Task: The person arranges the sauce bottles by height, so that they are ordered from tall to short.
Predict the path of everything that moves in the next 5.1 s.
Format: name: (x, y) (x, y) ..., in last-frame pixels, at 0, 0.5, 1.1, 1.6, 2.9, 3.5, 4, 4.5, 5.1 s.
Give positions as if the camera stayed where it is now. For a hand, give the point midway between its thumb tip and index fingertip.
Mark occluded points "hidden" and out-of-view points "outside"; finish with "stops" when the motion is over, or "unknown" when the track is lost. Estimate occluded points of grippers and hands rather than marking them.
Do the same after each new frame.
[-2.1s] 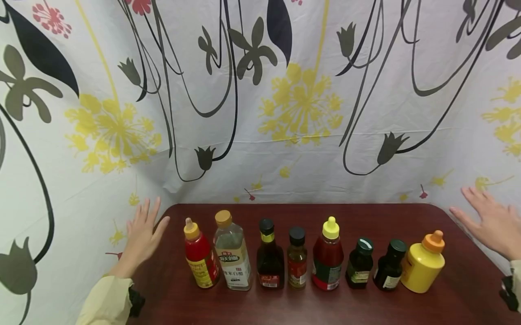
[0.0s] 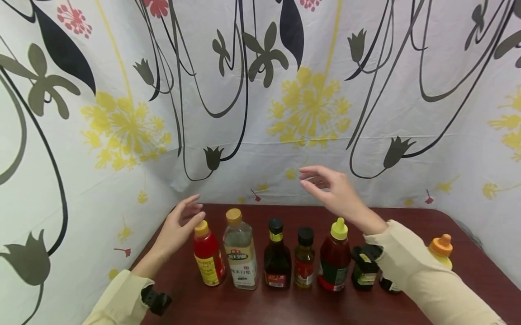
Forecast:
clear vinegar bottle with tan cap: (240, 253) (240, 253) (240, 253) (239, 251) (238, 251) (243, 220) (244, 207) (239, 208) (238, 210)
left hand: (206, 205) (209, 214) (211, 226) stops
right hand: (305, 177) (249, 201) (230, 217) (230, 219) (231, 220) (236, 187) (235, 176) (234, 180) (234, 182)

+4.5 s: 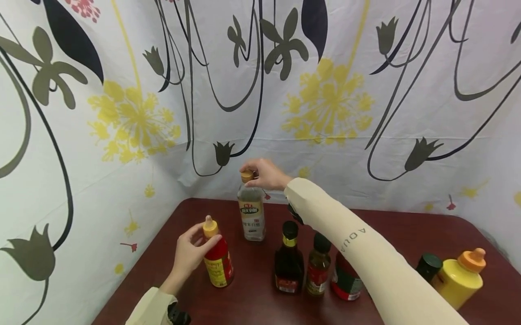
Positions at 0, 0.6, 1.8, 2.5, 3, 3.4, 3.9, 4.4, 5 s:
red squeeze bottle with yellow label: (217, 255) (217, 255) (218, 256) (218, 256) (218, 256) (218, 256) (218, 256) (219, 256) (236, 241)
dark red squeeze bottle with yellow cap and green label: (346, 275) (346, 275) (346, 275) (346, 275) (346, 275) (355, 270) stops
left hand: (220, 230) (220, 230) (221, 230) (220, 230) (219, 230) (219, 230) (220, 230) (224, 228) (244, 212)
right hand: (247, 179) (246, 181) (262, 160) (312, 185) (357, 213) (360, 233) (362, 237) stops

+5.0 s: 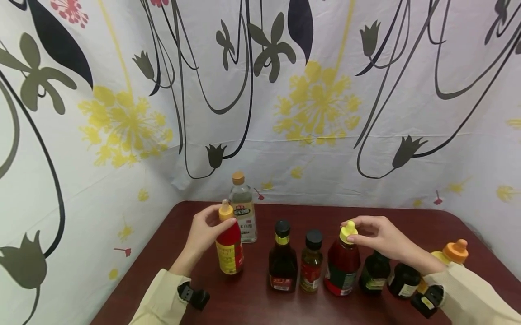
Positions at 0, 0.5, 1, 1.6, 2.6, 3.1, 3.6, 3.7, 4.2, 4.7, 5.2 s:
red squeeze bottle with yellow label: (229, 241) (262, 230) (273, 220) (273, 216) stops
left hand: (236, 212) (272, 203) (283, 197) (282, 195) (276, 189) (276, 188) (277, 188) (277, 189) (285, 204) (295, 230) (294, 234)

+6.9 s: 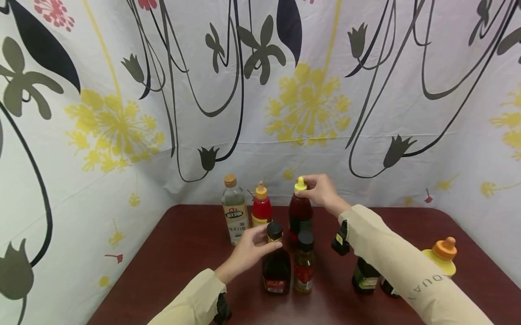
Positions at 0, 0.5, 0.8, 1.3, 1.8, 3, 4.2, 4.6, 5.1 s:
dark red squeeze bottle with yellow cap and green label: (300, 213) (292, 213) stops
dark sauce bottle with black cap and yellow neck band: (276, 262) (277, 261) (276, 261) (276, 262) (277, 262) (277, 262) (278, 262) (275, 255) (285, 238)
left hand: (285, 235) (285, 234) (285, 233) (284, 234) (284, 233) (283, 235) (285, 234) (282, 226) (294, 209)
right hand: (301, 187) (292, 189) (289, 190) (288, 190) (292, 186) (407, 184) (443, 242) stops

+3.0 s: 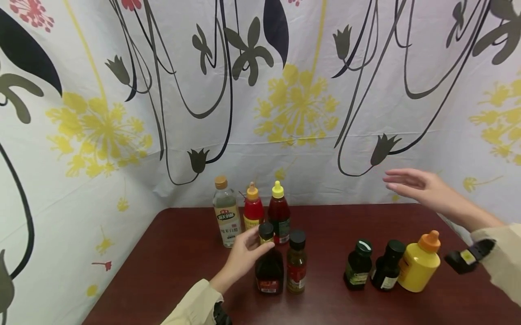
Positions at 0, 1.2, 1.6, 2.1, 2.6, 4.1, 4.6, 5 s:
dark sauce bottle with black cap and yellow neck band: (269, 262) (273, 261) (271, 254) (282, 238) (295, 227) (312, 219) stops
left hand: (275, 234) (277, 234) (274, 225) (285, 209) (300, 202) (316, 196) (316, 194) (314, 188)
right hand: (392, 180) (428, 235) stops

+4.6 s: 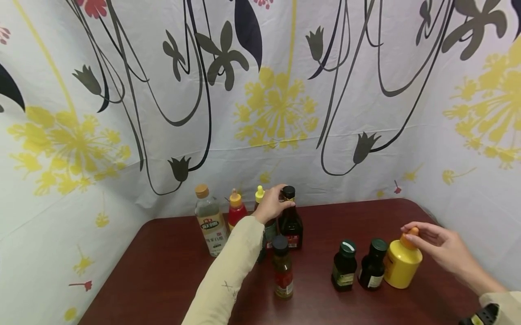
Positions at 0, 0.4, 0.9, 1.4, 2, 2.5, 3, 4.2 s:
small olive-brown sauce bottle with red label: (282, 268) (282, 268) (282, 268) (282, 268) (281, 269) (281, 269) (295, 262) (317, 226)
left hand: (299, 196) (297, 190) (293, 186) (295, 213) (292, 247) (291, 247) (309, 240) (331, 205)

